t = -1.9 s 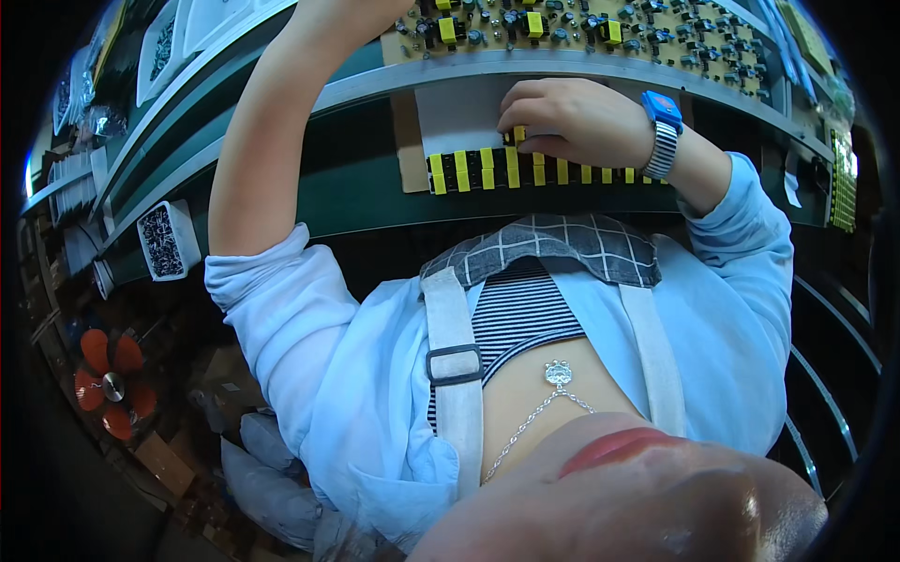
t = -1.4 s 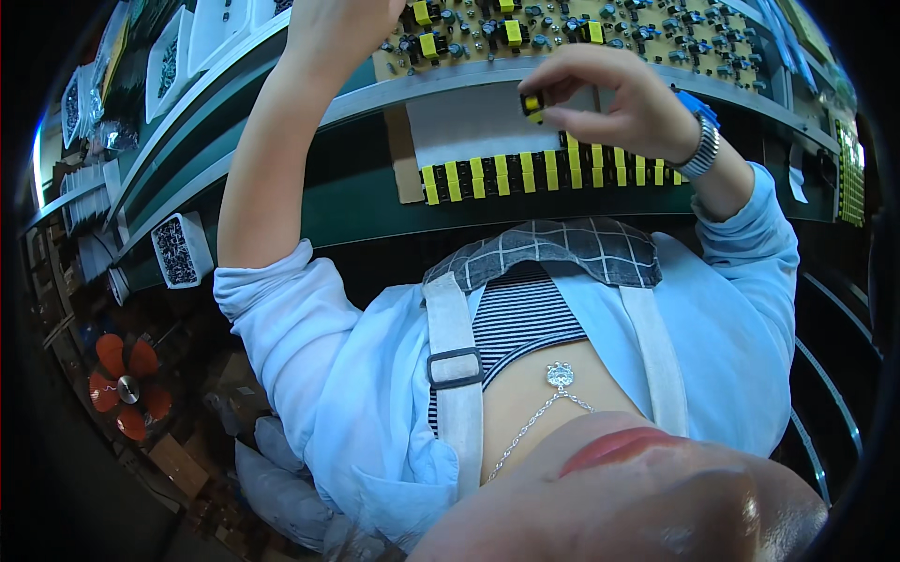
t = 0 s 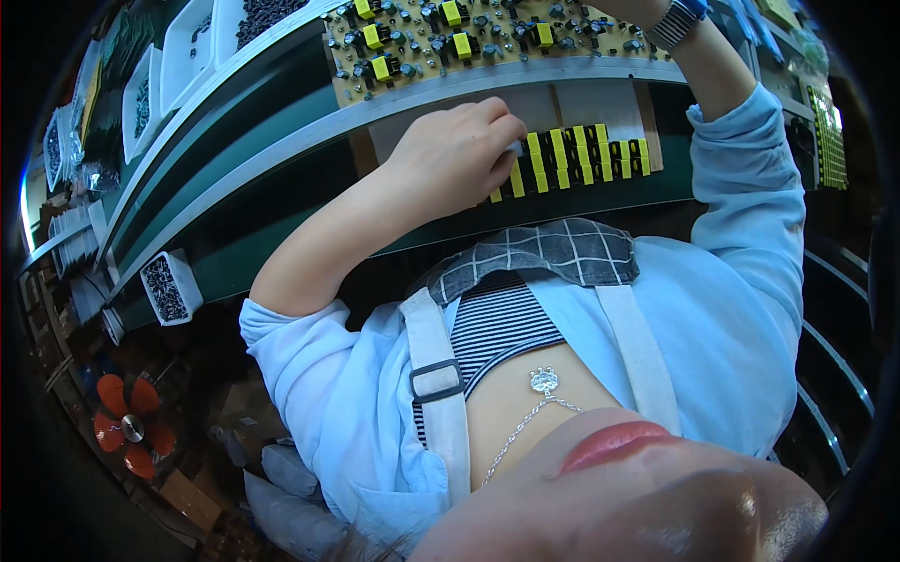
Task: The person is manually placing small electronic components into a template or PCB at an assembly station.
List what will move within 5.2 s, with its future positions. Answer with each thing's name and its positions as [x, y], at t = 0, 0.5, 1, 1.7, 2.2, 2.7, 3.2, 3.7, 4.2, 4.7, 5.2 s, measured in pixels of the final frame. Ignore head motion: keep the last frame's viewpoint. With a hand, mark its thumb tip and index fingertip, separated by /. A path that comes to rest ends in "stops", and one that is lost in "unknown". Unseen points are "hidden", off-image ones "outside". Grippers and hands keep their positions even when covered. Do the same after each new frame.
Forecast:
yellow and black transformer: [534, 143] [534, 143] [521, 159] [503, 134] [392, 2] hidden hidden hidden hidden hidden hidden
yellow and black transformer: [579, 136] [579, 136] [579, 136] [579, 136] [579, 136] [570, 143] [563, 148] [582, 38] hidden hidden hidden
yellow and black transformer: [602, 133] [602, 133] [602, 133] [602, 133] [602, 133] [602, 133] [602, 133] [602, 133] [602, 133] [602, 133] [587, 120]
left hand: [505, 158]/[514, 132] [498, 62]/[513, 33] [502, 168]/[519, 147] [489, 153]/[510, 123] [419, 30]/outside [410, 4]/outside [401, 8]/outside [438, 22]/outside [509, 129]/[533, 110] [522, 181]/[535, 159] [495, 23]/outside
right hand: outside outside [549, 161]/[534, 137] outside outside [570, 164]/[550, 145] [570, 159]/[554, 143] [581, 66]/[569, 35] [588, 13]/outside [581, 11]/outside [585, 166]/[567, 149]

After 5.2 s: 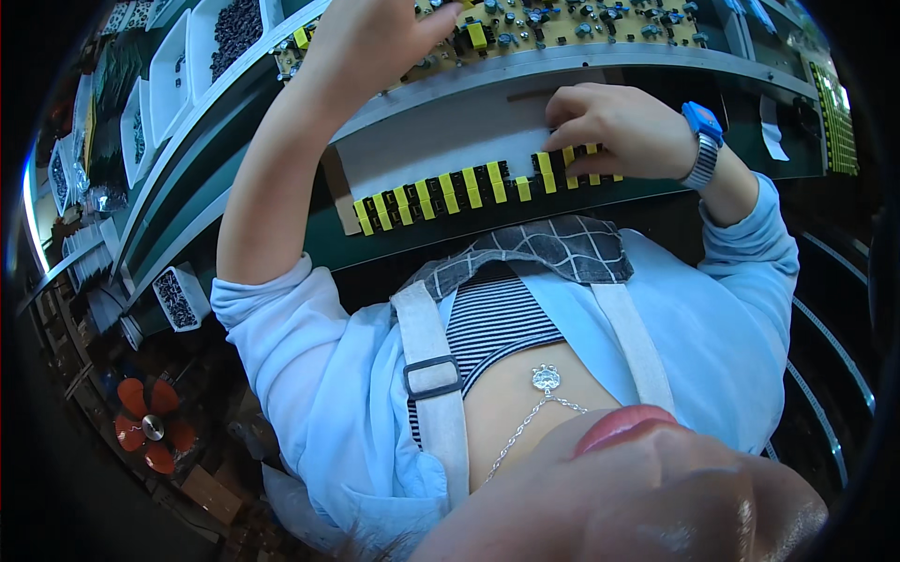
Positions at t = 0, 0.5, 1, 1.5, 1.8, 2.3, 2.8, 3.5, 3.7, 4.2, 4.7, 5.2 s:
yellow and black transformer: [557, 116] [553, 95] [548, 21] [554, 15] hidden hidden hidden hidden hidden hidden hidden hidden
yellow and black transformer: [543, 163] [543, 163] [532, 168] [536, 157] [530, 155] [557, 132] [547, 91] hidden hidden hidden hidden hidden
yellow and black transformer: [568, 157] [568, 157] [568, 157] [568, 157] [568, 157] [568, 157] [568, 157] [568, 157] [568, 157] [564, 135] [558, 110] hidden
populated circuit board: [351, 57] [351, 57] [351, 57] [351, 57] [351, 57] [351, 57] [355, 48] [236, 99] [270, 100] stops
populated circuit board: [584, 20] [584, 20] [584, 20] [584, 20] [584, 20] [584, 20] [564, 11] [471, 25] stops
left hand: [464, 13]/outside [424, 13]/outside [524, 184]/[535, 157] [526, 167]/[540, 145] [517, 169]/[533, 145] [541, 148]/[571, 124] [527, 112]/[560, 85] outside outside outside outside [462, 32]/[467, 12]
right hand: [580, 155]/[560, 138] [563, 119]/[544, 85] [559, 32]/outside [566, 28]/outside [563, 35]/[555, 17] [610, 17]/outside [719, 53]/[711, 22] [631, 44]/[612, 6] [587, 117]/[570, 79] [582, 196]/[557, 172] [575, 118]/[549, 88] outside

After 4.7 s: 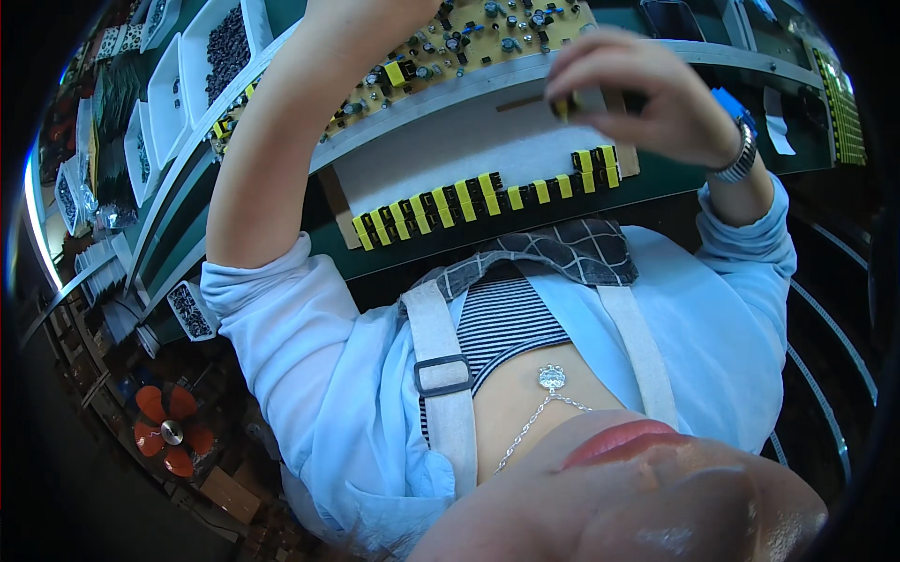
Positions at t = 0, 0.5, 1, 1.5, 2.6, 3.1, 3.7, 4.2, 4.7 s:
yellow and black transformer: [487, 184] [487, 184] [493, 169] [453, 23] hidden hidden hidden hidden hidden
yellow and black transformer: [515, 198] [515, 198] [515, 198] [515, 198] [515, 198] [525, 183] [530, 117] [459, 32] [490, 23]
left hand: outside [464, 31]/[468, 12] [484, 182]/[501, 163] [469, 34]/outside [503, 32]/[528, 4] [521, 193]/[529, 173] [515, 127]/[548, 104] [489, 43]/[495, 8] [480, 34]/[486, 7]
right hand: [581, 113]/[554, 85] outside outside [566, 195]/[540, 172] outside outside outside outside [580, 179]/[560, 156]

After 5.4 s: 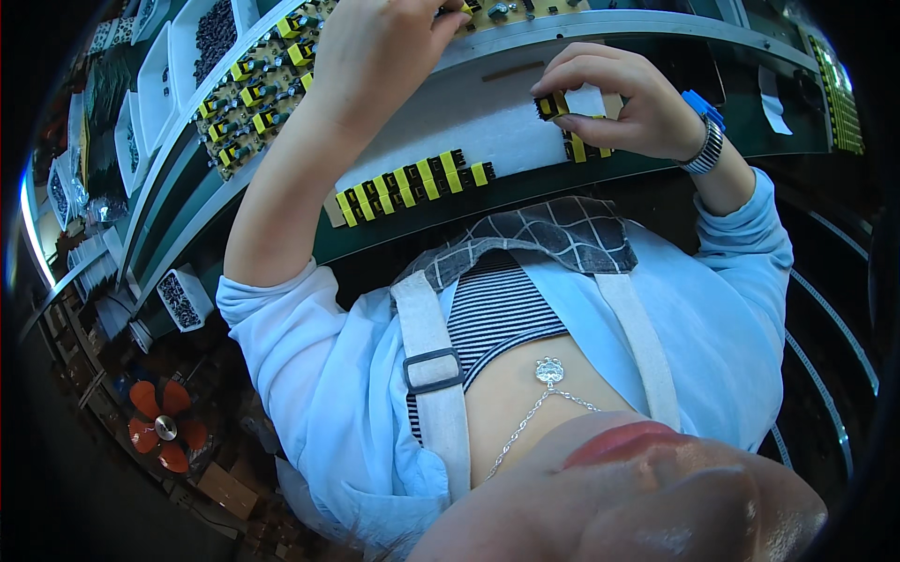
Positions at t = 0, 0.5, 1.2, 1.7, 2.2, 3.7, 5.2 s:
populated circuit board: [256, 96] [256, 96] [256, 96] [256, 96] [256, 96] [217, 144] [133, 246]
populated circuit board: [485, 11] [485, 11] [485, 11] [485, 11] [485, 11] [363, 13] [149, 211]
cardboard tray with white foam: [471, 124] [471, 124] [471, 124] [471, 124] [471, 124] [471, 124] [475, 80]
left hand: [459, 20]/[450, 12] [470, 24]/[475, 13] [463, 29]/[489, 8] [419, 61]/[448, 28] [392, 108]/[413, 75] [307, 202]/[300, 192] [445, 186]/[390, 140]
right hand: [568, 125]/[538, 93] [585, 106]/[555, 73] outside outside unknown

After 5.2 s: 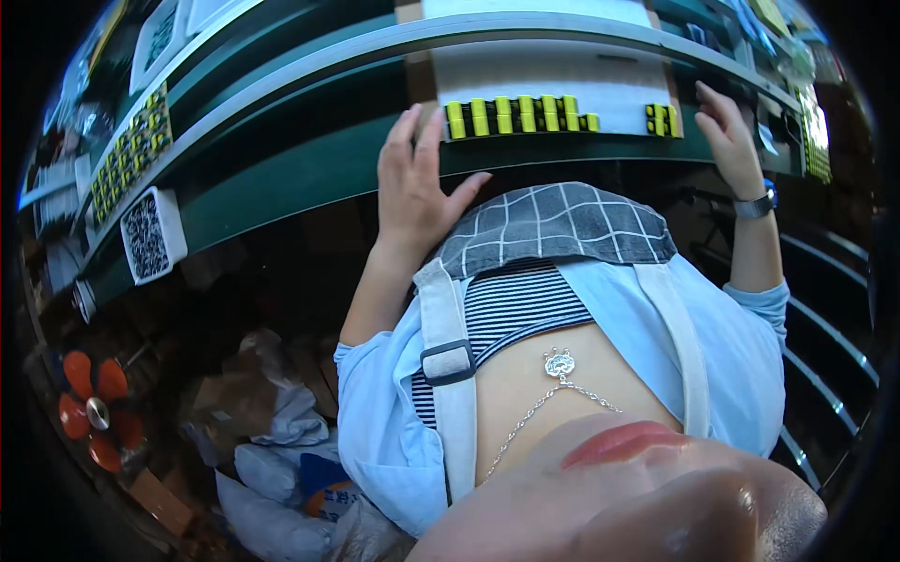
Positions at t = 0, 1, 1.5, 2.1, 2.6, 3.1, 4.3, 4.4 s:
cardboard tray with white foam: [548, 77] [260, 127] hidden hidden hidden [287, 64] stops
bare tan circuit board: hidden hidden hidden hidden hidden [718, 4] outside outside
bare tan circuit board: hidden hidden hidden hidden hidden [662, 12] outside outside
left hand: [481, 175]/[445, 114] [199, 203]/[164, 200] unknown
right hand: [699, 111]/[694, 80] [433, 147]/[401, 114] [704, 143]/[700, 125] [720, 159]/[726, 135] [714, 146]/[717, 132] [753, 46]/[720, 22] outside outside

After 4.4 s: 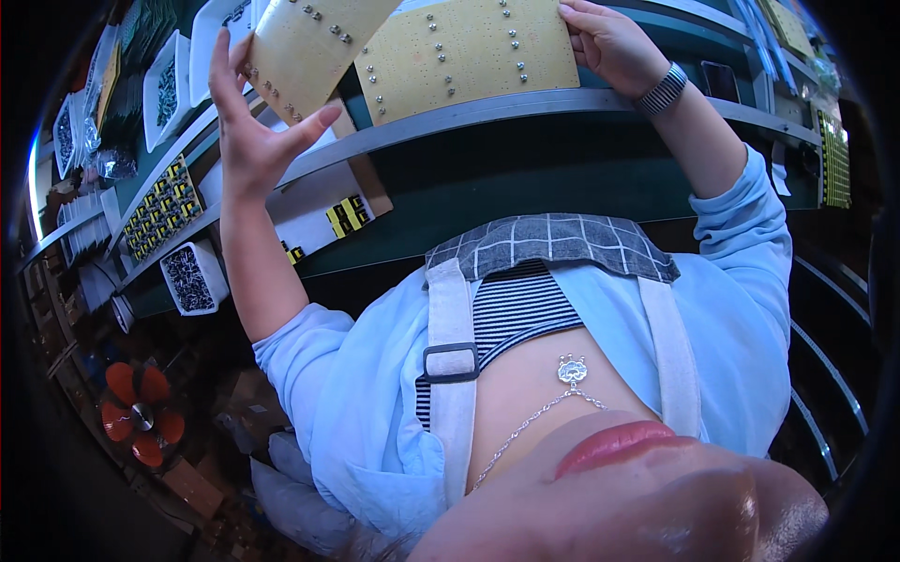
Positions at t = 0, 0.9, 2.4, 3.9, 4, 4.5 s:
bare tan circuit board: [312, 45] [436, 49] [449, 51] stops
bare tan circuit board: [464, 52] [629, 51] stops
left hand: [334, 112]/[226, 36] [561, 139]/[569, 21] [568, 162]/[581, 88] [577, 197]/[599, 177] [576, 200]/[598, 183] [587, 198]/[601, 187]
right hand: [557, 7]/[530, 8] [712, 40]/[691, 27] [613, 160]/[605, 141] [622, 208]/[608, 202] [686, 67]/[680, 55] outside

